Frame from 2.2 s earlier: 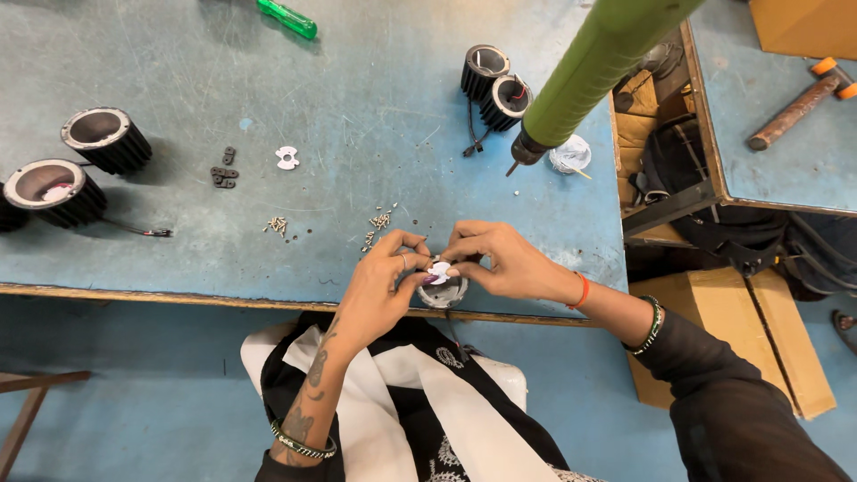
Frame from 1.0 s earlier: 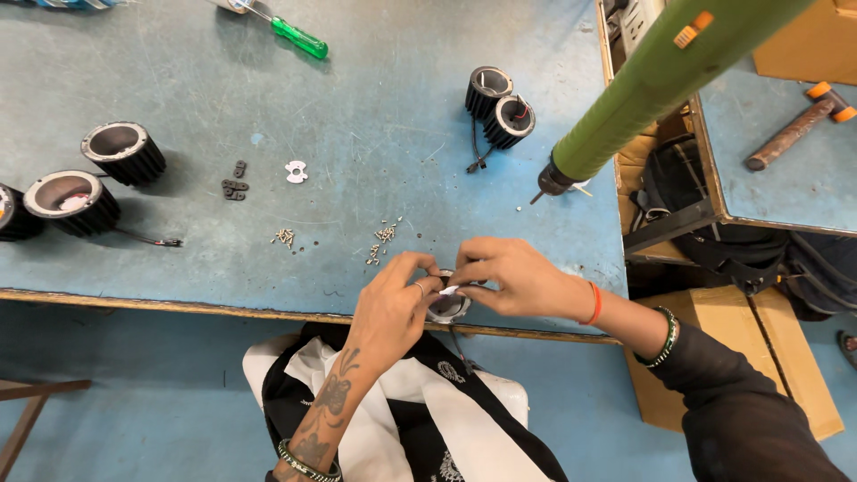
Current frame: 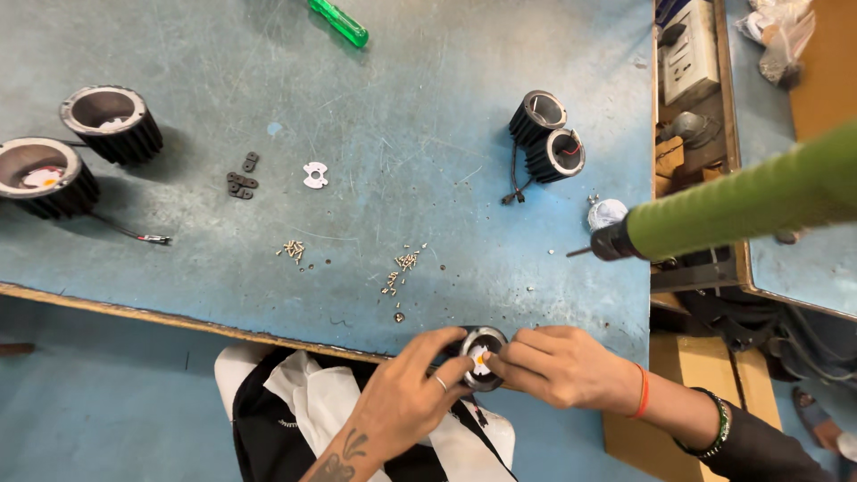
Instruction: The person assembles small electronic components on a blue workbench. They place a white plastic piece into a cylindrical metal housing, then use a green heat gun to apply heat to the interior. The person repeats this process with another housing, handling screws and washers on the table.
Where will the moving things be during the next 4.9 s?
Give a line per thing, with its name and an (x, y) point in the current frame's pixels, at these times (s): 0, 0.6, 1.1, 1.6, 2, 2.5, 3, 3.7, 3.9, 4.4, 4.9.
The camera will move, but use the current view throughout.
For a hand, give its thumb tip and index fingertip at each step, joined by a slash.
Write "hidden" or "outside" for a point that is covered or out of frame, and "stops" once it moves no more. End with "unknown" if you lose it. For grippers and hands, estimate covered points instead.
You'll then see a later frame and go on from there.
black finned cylindrical metal housing: (483, 357) (471, 357) (463, 358) (455, 360) stops
white plastic holder with yellow LED chip: (481, 359) (467, 353) (459, 356) (451, 356) (451, 356) (453, 358) (455, 360) hidden hidden hidden hidden
left hand: (465, 390)/(467, 357) (464, 390)/(455, 363) (457, 394)/(447, 360) (450, 391)/(438, 348) (446, 394)/(445, 353) (427, 386)/(434, 366) (427, 390)/(440, 365) (425, 389)/(439, 356) stops
right hand: (514, 374)/(489, 353) (495, 379)/(478, 350) (494, 373)/(478, 352) (482, 365)/(482, 354) (482, 371)/(480, 360) (475, 377)/(474, 367) (469, 365)/(471, 356) (469, 366)/(481, 360) (468, 366)/(474, 359) (471, 370)/(469, 358) (471, 363)/(468, 356)

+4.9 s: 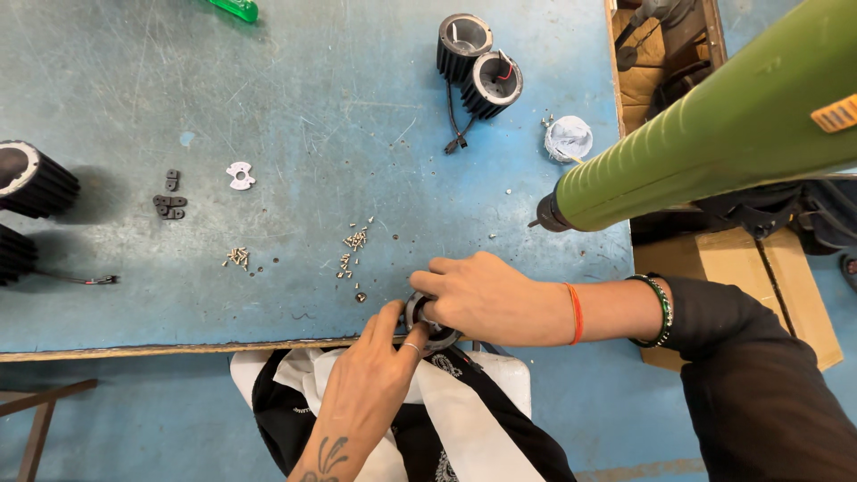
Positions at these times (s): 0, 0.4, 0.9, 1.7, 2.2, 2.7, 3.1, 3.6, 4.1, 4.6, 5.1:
right hand: (448, 320)/(445, 314) (455, 323)/(445, 315) (465, 355)/(453, 328) (460, 351)/(450, 323) (460, 352)/(445, 325) (461, 351)/(439, 328) (471, 340)/(449, 314) (458, 348)/(442, 314) (452, 350)/(432, 310) (451, 349)/(432, 301) (449, 356)/(429, 306)

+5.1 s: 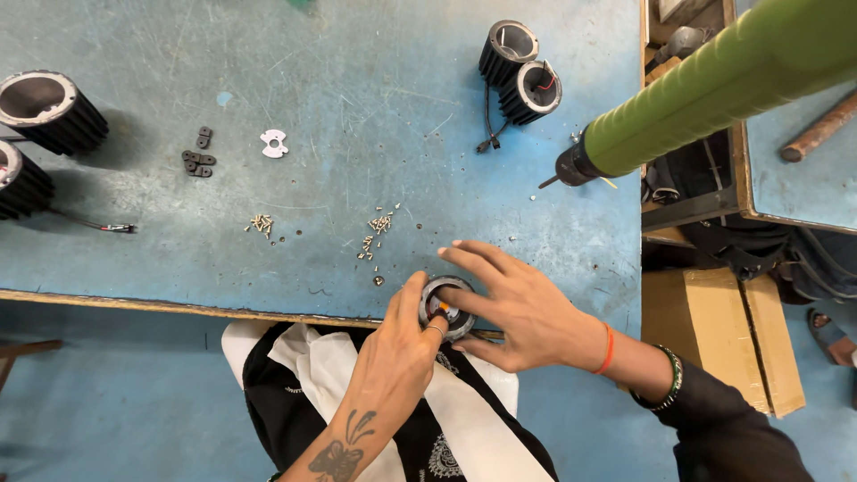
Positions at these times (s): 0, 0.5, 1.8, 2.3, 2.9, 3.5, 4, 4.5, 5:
black finned cylindrical metal housing: (447, 308) (438, 307) (452, 324) (470, 344) (460, 322) (451, 309) stops
white plastic holder with yellow LED chip: (445, 308) hidden (452, 317) (468, 336) (457, 316) (449, 305) stops
left hand: (422, 338)/(433, 314) (424, 335)/(428, 316) (428, 356)/(446, 326) (447, 371)/(459, 343) (439, 351)/(449, 324) (429, 337)/(438, 312) stops
right hand: (458, 348)/(444, 296) (447, 349)/(433, 298) (487, 336)/(467, 293) (496, 337)/(484, 320) (488, 310)/(475, 293) (454, 344)/(464, 302) (463, 341)/(463, 306) (461, 340)/(462, 305) (456, 340)/(456, 303)

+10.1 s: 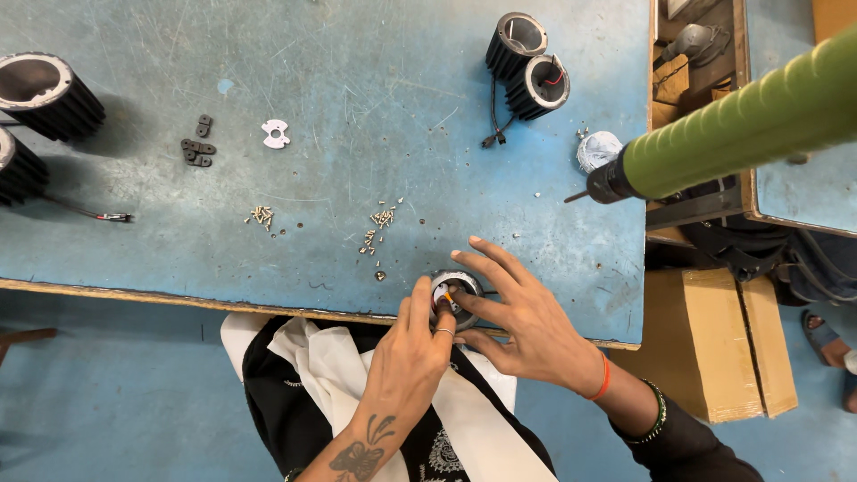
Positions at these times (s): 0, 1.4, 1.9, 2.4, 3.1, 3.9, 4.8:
left hand: (434, 336)/(436, 310) (425, 333)/(435, 296) (434, 329)/(434, 305) (432, 329)/(431, 309) (427, 331)/(432, 299) (433, 330)/(423, 298) (423, 330)/(435, 299)
right hand: (459, 344)/(456, 300) (456, 338)/(455, 295) (454, 341)/(454, 300) (454, 341)/(456, 296) (450, 343)/(452, 297) (456, 327)/(452, 302) (454, 328)/(452, 305)

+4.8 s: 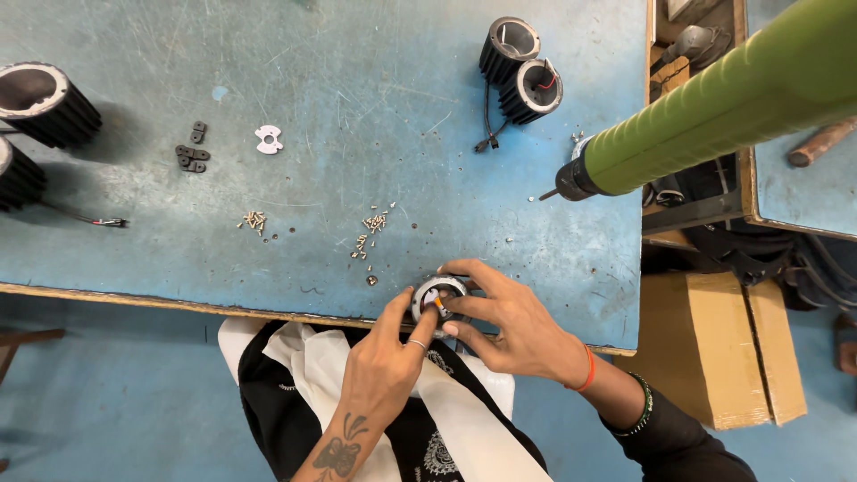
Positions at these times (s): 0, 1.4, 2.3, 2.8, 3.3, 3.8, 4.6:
right hand: (446, 331)/(445, 309) (469, 342)/(453, 303) (462, 332)/(449, 296) (462, 335)/(449, 298) (463, 314)/(450, 295) (460, 307)/(468, 306) (454, 308)/(457, 303)

